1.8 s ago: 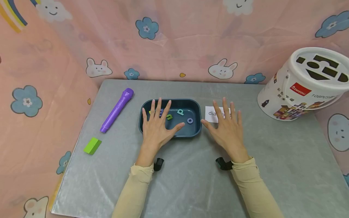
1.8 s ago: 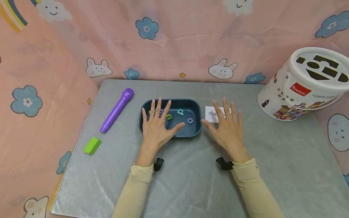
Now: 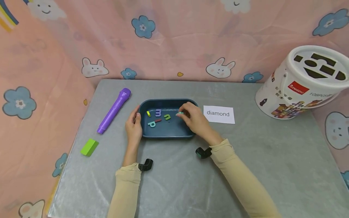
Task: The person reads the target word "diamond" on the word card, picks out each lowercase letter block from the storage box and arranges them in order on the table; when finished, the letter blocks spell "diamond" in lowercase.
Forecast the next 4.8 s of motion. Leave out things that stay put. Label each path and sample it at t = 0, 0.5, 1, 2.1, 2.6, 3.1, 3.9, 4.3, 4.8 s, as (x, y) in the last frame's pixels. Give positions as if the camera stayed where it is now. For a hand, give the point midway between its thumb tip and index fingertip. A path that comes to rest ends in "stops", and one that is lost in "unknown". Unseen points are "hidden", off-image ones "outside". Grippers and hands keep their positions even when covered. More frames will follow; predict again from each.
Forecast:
teal letter d: (181, 113) (211, 112) (208, 129) hidden (206, 130) stops
red letter i: (158, 121) (158, 121) (158, 121) (158, 121) (158, 121) (158, 121) (180, 115) (209, 115) (211, 130)
right hand: (183, 114) (213, 112) (213, 127) (187, 119) (162, 124) (162, 124) (182, 116) (211, 116) (215, 129)

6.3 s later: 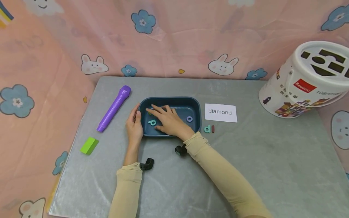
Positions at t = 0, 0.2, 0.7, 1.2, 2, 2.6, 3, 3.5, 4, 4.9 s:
yellow letter a: (149, 111) (149, 111) (157, 112) (185, 114) (221, 121) (220, 127) stops
purple letter m: (159, 111) (159, 111) (159, 111) (159, 111) (159, 111) (159, 111) (159, 111) (159, 111) (159, 111) (163, 117)
right hand: (156, 118) (154, 120) (163, 117) (187, 115) (223, 120) (224, 126) (224, 127) (208, 117) (173, 122) (169, 121)

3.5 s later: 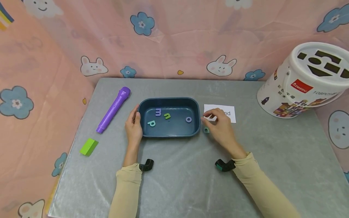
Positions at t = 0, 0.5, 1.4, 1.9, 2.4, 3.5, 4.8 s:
purple letter m: (158, 112) (158, 112) (162, 118) (164, 116) (177, 113) (228, 123) (227, 130)
right hand: (207, 118) (172, 123) (168, 122) (168, 119) (177, 114) (233, 122) (233, 125)

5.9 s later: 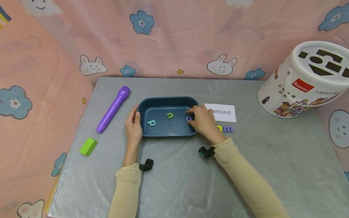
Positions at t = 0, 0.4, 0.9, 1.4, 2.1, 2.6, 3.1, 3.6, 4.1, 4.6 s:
purple letter o: (189, 119) (188, 119) (187, 117) (204, 112) (238, 127) (237, 130) stops
right hand: (191, 117) (191, 119) (189, 116) (207, 112) (242, 126) (239, 128) (201, 123) (190, 123) (176, 120) (171, 117)

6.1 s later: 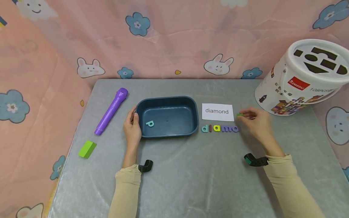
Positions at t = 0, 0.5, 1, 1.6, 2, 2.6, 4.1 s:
green letter n: (240, 116) (246, 127) (243, 129) stops
teal letter d: (150, 124) (150, 124) (150, 124) (150, 124) (150, 124) (150, 124) (195, 112)
right hand: (242, 115) (244, 127) (244, 128) (239, 121) (200, 115) (159, 124) (193, 112)

